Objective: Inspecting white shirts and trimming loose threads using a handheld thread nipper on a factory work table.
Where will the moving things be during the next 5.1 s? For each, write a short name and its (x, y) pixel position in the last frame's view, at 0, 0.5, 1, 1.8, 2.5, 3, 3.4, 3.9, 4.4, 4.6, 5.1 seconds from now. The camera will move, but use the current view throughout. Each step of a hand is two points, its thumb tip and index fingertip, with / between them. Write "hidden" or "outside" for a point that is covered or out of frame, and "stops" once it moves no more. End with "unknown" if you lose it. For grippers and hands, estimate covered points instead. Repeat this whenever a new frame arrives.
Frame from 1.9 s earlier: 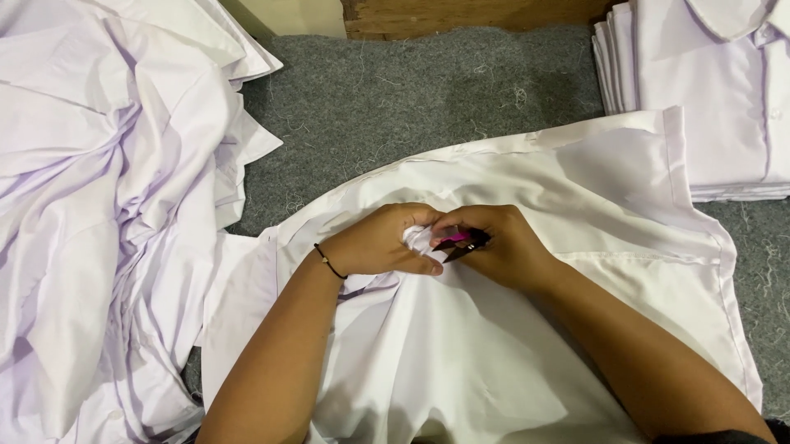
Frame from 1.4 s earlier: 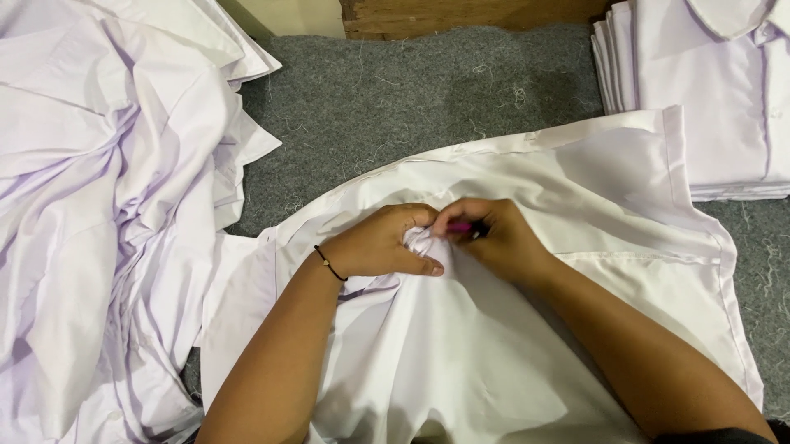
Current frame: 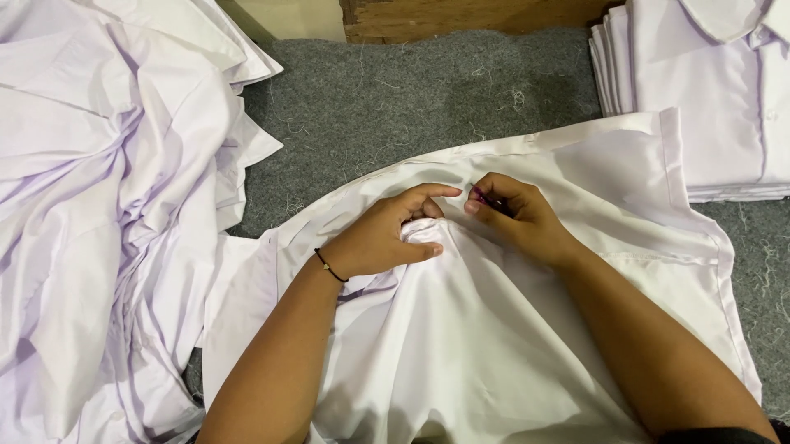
white collared shirt: (481, 296) (484, 294) (485, 295) (484, 294) (483, 297) (485, 296) (488, 292) (488, 298) (487, 300) (486, 300) (485, 322)
pink and black thread nipper: (485, 199) (486, 212) (494, 212) (498, 213) (497, 213) (496, 230) (500, 226) (521, 232) (500, 246) (504, 214) (531, 101)
left hand: (436, 249)/(455, 193) (432, 245)/(460, 191) (454, 242)/(462, 208) (446, 242)/(438, 218) (442, 235)/(443, 208) (443, 226)/(447, 209) (475, 272)/(473, 227) (459, 253)/(465, 259) (454, 244)/(468, 251) (454, 245)/(464, 249) (443, 241)/(453, 235)
right hand: (469, 207)/(471, 208) (463, 223)/(464, 228) (471, 231)/(472, 232) (468, 235)/(471, 233) (473, 231)/(482, 234) (474, 248)/(481, 251) (478, 246)/(491, 252) (487, 267)/(484, 258) (469, 274)/(468, 268) (472, 234)/(474, 226) (506, 107)/(508, 123)

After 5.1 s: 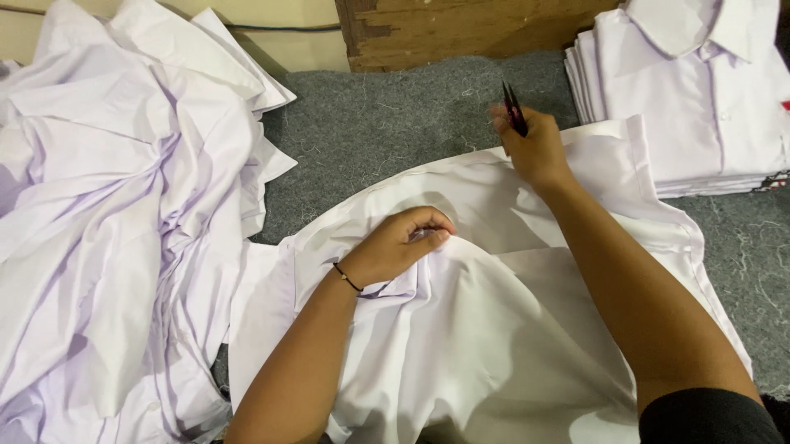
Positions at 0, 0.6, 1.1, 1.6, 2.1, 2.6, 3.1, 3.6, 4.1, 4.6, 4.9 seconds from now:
white collared shirt: (484, 302) (478, 325) (477, 337) (491, 341) (497, 351) (521, 356) (520, 315) (523, 314) (522, 317) (514, 322) (516, 324)
pink and black thread nipper: (515, 112) (487, 235) (510, 226) (526, 222) (539, 231) (446, 264) (454, 225) (454, 225) (452, 227) (450, 227) (447, 233)
left hand: (443, 233)/(452, 228) (345, 304)/(339, 267) (287, 345)/(274, 310) (283, 351)/(232, 304) (299, 370)/(275, 294) (354, 273)/(318, 205) (398, 269)/(374, 209) (294, 185)/(292, 162) (377, 272)/(361, 218) (370, 385)/(360, 337) (364, 367)/(355, 364)
right hand: (494, 119)/(497, 133) (466, 255)/(481, 248) (491, 240)/(508, 239) (515, 240)/(529, 241) (511, 236)/(532, 237) (404, 290)/(438, 281) (421, 245)/(446, 238) (419, 248)/(445, 238) (420, 248)/(445, 238) (419, 247)/(444, 240) (416, 252)/(442, 247)

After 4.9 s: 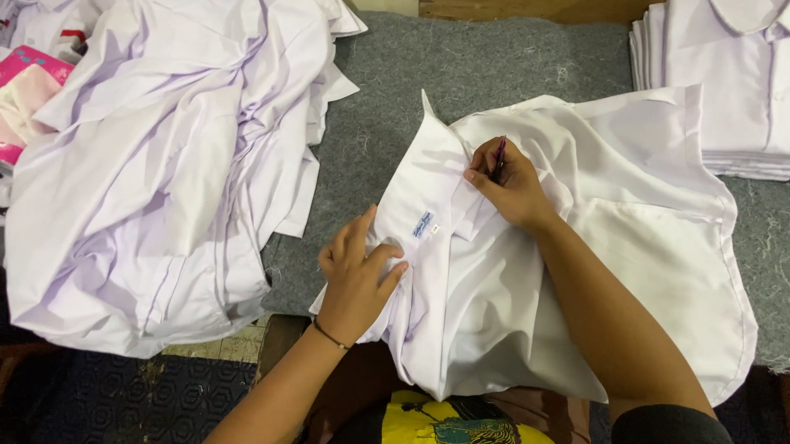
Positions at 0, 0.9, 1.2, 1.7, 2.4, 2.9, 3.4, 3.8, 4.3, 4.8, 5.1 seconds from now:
white collared shirt: (549, 244) (551, 255) (550, 265) (551, 271) (543, 268) (541, 268) stops
pink and black thread nipper: (499, 159) (494, 167) (517, 179) (444, 237) (459, 238) (443, 251) (442, 252) (440, 255) (437, 257) (438, 257) (437, 250)
left hand: (402, 264)/(395, 261) (400, 249)/(402, 255) (397, 231)/(401, 237) (408, 238)/(409, 239) (413, 252)/(414, 246) (401, 236)/(400, 237) (399, 236)/(399, 235) (400, 239)/(400, 237) (402, 238)/(403, 236) (405, 239)/(404, 236) (393, 231)/(394, 227)
right hand: (465, 174)/(491, 171) (462, 176)/(478, 173) (487, 178)/(499, 183) (419, 254)/(434, 247) (423, 245)/(448, 247) (438, 253)/(441, 237) (437, 261)/(435, 238) (432, 262)/(430, 243) (433, 261)/(429, 250) (432, 260)/(429, 251) (434, 255)/(431, 243)

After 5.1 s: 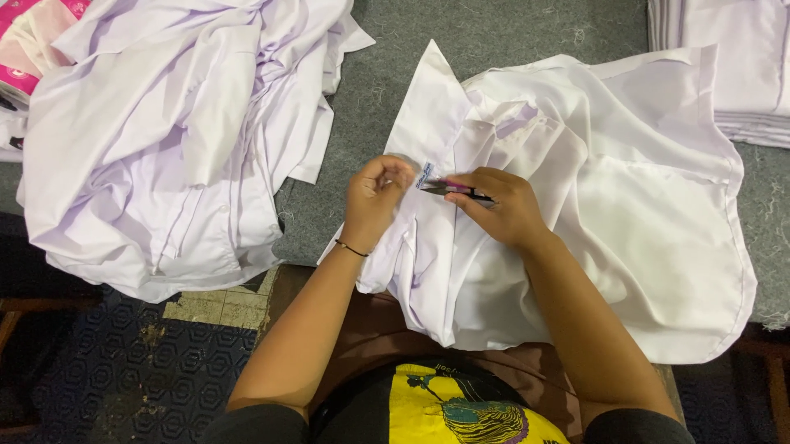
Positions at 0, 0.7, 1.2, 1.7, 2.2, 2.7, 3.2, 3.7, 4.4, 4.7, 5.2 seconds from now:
white collared shirt: (552, 203) (552, 203) (559, 207) (512, 197) (498, 187) (502, 189) (502, 122) (496, 142) (503, 158) (508, 160) (509, 149)
pink and black thread nipper: (454, 189) (479, 168) (559, 147) (611, 151) (607, 139) (682, 82) (644, 99) (612, 114) (720, 218) (723, 168) (682, 153)
left hand: (411, 170)/(412, 167) (342, 136)/(329, 79) (397, 150)/(389, 141) (301, 67)/(291, 65) (283, 92)/(303, 53) (375, 90)/(385, 94) outside (430, 176)/(431, 162) (443, 211)/(432, 202) (392, 163)/(375, 155) (401, 175)/(396, 158)
right hand: (451, 194)/(449, 181) (472, 169)/(476, 154) (540, 145)/(542, 153) (570, 172)/(600, 167) (586, 169)/(602, 159) (646, 108)/(670, 104) outside (599, 131)/(620, 131) (685, 226)/(707, 232) (707, 173)/(718, 169) (664, 159)/(688, 165)

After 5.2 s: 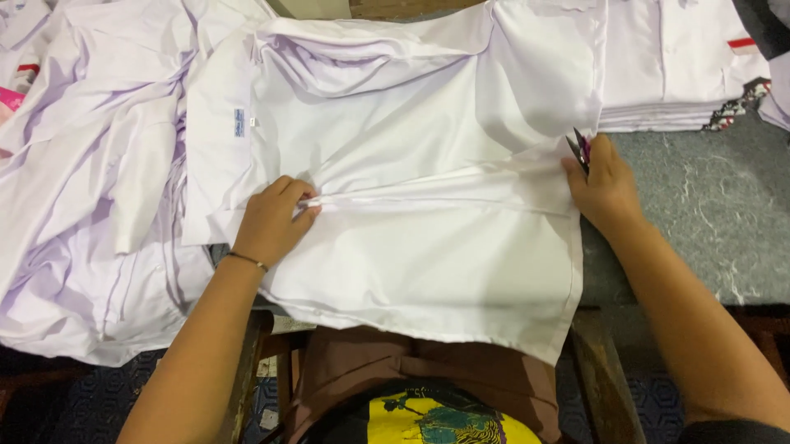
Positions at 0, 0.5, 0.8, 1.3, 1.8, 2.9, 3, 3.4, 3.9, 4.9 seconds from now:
pink and black thread nipper: (581, 152) (589, 160) (589, 176) (610, 197) (615, 198) (588, 203) stops
left hand: (318, 211)/(311, 196) (317, 191)/(318, 190) (314, 191)/(314, 193) (313, 192)/(312, 197) (312, 199)/(312, 193) (315, 207)/(313, 220) (314, 209)/(312, 225) (330, 215)/(333, 206) (350, 222)/(350, 214) (350, 217)/(350, 218)
right hand: (567, 159)/(590, 162) (565, 172)/(593, 176) (560, 198)/(585, 198) (575, 209)/(607, 210) (573, 212)/(595, 203) (559, 219)/(589, 217) (563, 219)/(591, 219) (559, 223)/(590, 222) stops

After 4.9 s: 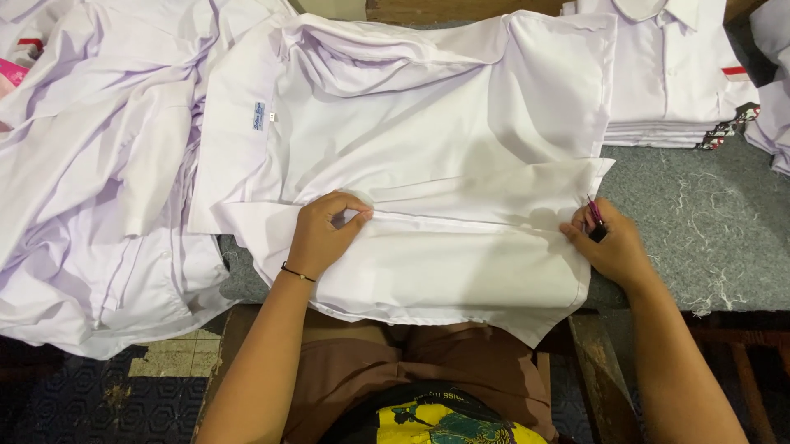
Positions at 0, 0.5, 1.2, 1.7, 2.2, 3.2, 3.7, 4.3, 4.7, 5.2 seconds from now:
pink and black thread nipper: (594, 215) (594, 215) (592, 214) (595, 219) (605, 222) (621, 211) (717, 210) (691, 202) stops
left hand: (369, 214)/(369, 215) (368, 218)/(365, 210) (368, 217)/(369, 218) (375, 218)/(362, 216) (405, 223)/(421, 214) (549, 216)/(538, 221) (619, 230)/(651, 214) (559, 254)/(566, 249) (571, 247)/(567, 247) (613, 235)/(625, 232)
right hand: (565, 229)/(593, 232) (565, 228)/(591, 231) (565, 227)/(592, 231) (559, 238)/(588, 236) (567, 239)/(597, 236) (586, 210)/(605, 226) (693, 195)/(684, 209) (669, 190)/(666, 204) (662, 191)/(661, 205) (661, 191)/(658, 204)

